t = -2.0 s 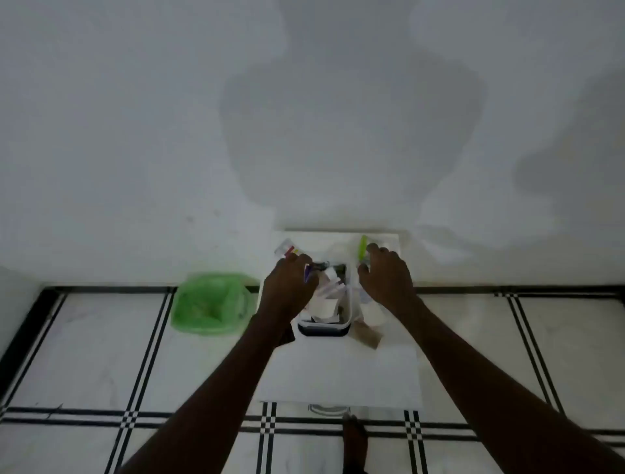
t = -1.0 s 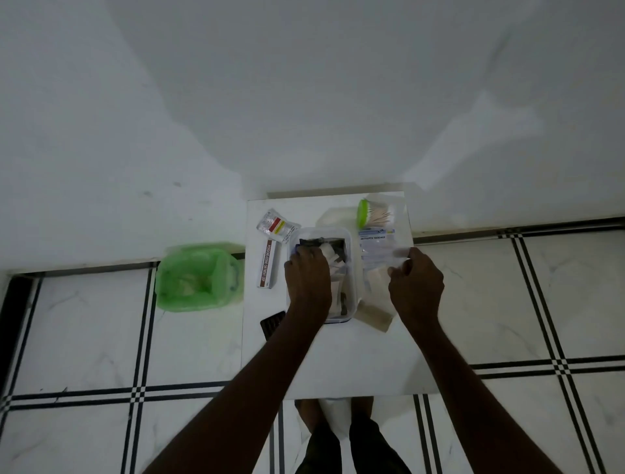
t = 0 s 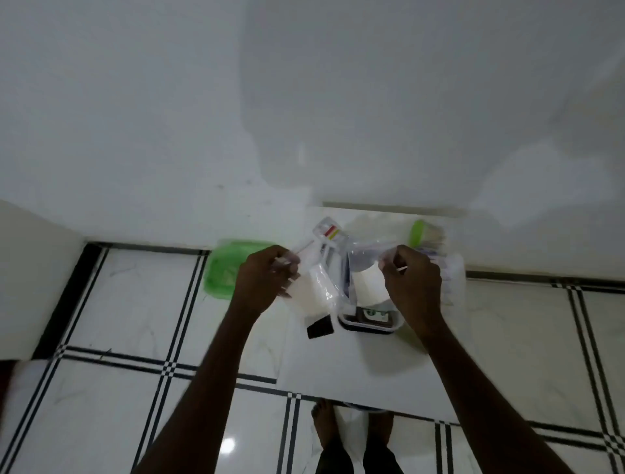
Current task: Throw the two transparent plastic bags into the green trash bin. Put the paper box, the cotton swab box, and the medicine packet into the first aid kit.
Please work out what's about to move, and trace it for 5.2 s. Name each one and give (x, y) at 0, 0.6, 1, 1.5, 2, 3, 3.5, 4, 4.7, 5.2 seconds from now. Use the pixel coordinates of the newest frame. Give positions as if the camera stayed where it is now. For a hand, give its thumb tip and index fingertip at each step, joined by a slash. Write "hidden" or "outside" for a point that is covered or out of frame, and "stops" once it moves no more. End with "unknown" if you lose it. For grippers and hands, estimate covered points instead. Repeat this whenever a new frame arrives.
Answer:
clear plastic bag with pale pad: (312, 286) (184, 279) (197, 279) hidden hidden hidden hidden hidden hidden hidden
clear plastic bag with pale pad: (369, 276) (227, 279) (232, 274) hidden hidden hidden hidden hidden hidden hidden
brown paper box: hidden hidden hidden hidden hidden (430, 304) (356, 292) (364, 293) (377, 290) (381, 286)
small dark blister pack: (319, 327) (319, 327) (319, 327) (319, 327) (319, 327) (328, 322) (319, 315) (366, 254) hidden hidden
left hand: (288, 269)/(296, 266) (177, 295)/(178, 291) (207, 285)/(206, 287) (188, 265)/(194, 262) (254, 220)/(271, 216) (320, 314)/(323, 304) (310, 318)/(313, 312) (357, 256)/(360, 254) (366, 261)/(362, 258) (364, 255)/(363, 257)
right hand: (385, 259)/(385, 263) (230, 270)/(232, 274) (234, 273)/(246, 273) (216, 254)/(215, 259) (297, 213)/(293, 218) (428, 316)/(439, 302) (364, 298)/(359, 278) (380, 295)/(381, 292) (384, 306)/(387, 292) (387, 298)/(389, 288)

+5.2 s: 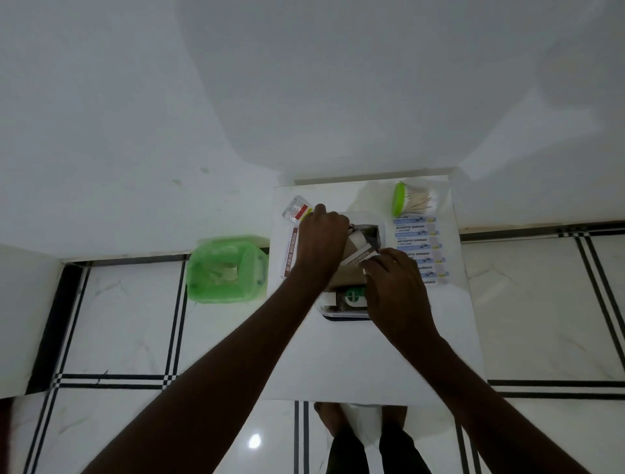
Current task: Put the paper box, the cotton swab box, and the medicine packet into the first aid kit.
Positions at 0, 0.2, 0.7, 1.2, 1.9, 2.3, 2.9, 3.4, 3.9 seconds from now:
cotton swab box with green lid: (413, 200) (413, 200) (403, 186) (343, 231) (344, 241) (344, 242) (345, 244) stops
slim white and red medicine box: (291, 251) (291, 250) (292, 246) (292, 242) (358, 243) (380, 248) (369, 251) (373, 255) (375, 256)
left hand: (338, 233)/(336, 236) (328, 220)/(331, 223) (296, 223)/(303, 218) (297, 256)/(282, 241) (357, 246)/(352, 230) (360, 256)/(370, 242) (342, 262)/(337, 227) stops
right hand: (369, 280)/(371, 268) (395, 247)/(395, 234) (412, 208)/(415, 177) (345, 251)/(347, 214) (399, 223)/(389, 220) (371, 239)/(388, 226) (369, 243)/(375, 208) (367, 240)/(371, 216) (373, 245)/(379, 210)

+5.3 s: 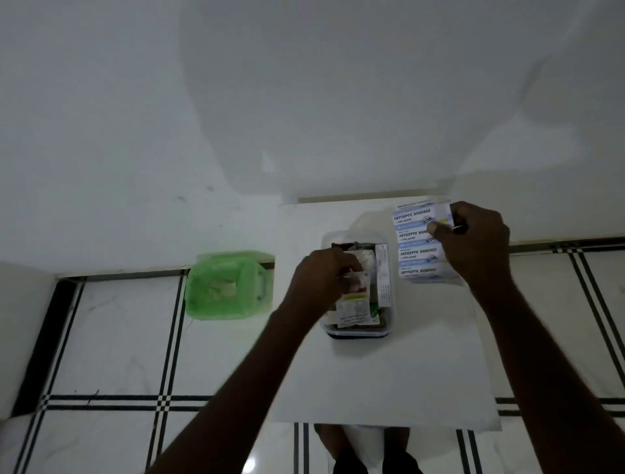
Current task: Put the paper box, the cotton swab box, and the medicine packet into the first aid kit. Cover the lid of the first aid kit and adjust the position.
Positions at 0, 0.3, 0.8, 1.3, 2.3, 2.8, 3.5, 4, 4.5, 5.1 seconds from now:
silver medicine packet with red and yellow stripes: (353, 298) (359, 320) hidden hidden hidden hidden hidden hidden hidden hidden
strip of antiseptic bandages: (425, 241) (361, 270) (352, 284) (353, 288) hidden hidden hidden hidden hidden hidden
black first aid lid: (357, 337) (357, 337) (357, 337) (359, 335) (360, 276) (355, 277) stops
left hand: (354, 283)/(360, 270) (321, 255)/(330, 256) (345, 290)/(317, 255) (324, 283)/(324, 277) (303, 265)/(312, 268) (320, 273)/(312, 263) (320, 270)/(315, 271) (323, 266)/(312, 258) (328, 234)/(323, 238) (320, 232)/(327, 235)
right hand: (430, 223)/(435, 220) (371, 262)/(374, 252) (359, 275)/(380, 249) (397, 307)/(398, 306) (318, 295)/(326, 278) (388, 262)/(391, 260) (381, 270)/(386, 273) (377, 261)/(384, 263) (367, 226)/(371, 230) (372, 223)/(374, 236)

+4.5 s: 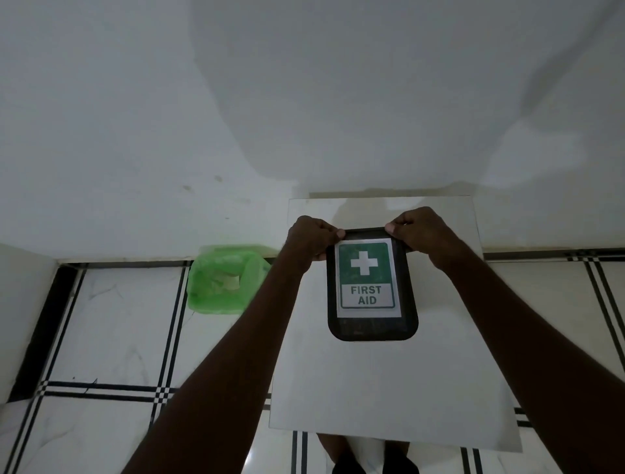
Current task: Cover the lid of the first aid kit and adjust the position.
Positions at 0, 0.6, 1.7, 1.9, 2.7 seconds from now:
black first aid lid: (371, 283) (370, 282) (367, 284) (368, 284) (392, 247)
left hand: (343, 232)/(337, 237) (335, 230)/(341, 234) (335, 268)/(326, 282) (333, 267)/(326, 281) (361, 250)/(356, 237)
right hand: (385, 226)/(389, 231) (391, 223)/(391, 237) (401, 269)/(406, 297) (402, 272)/(405, 298) (424, 242)/(425, 243)

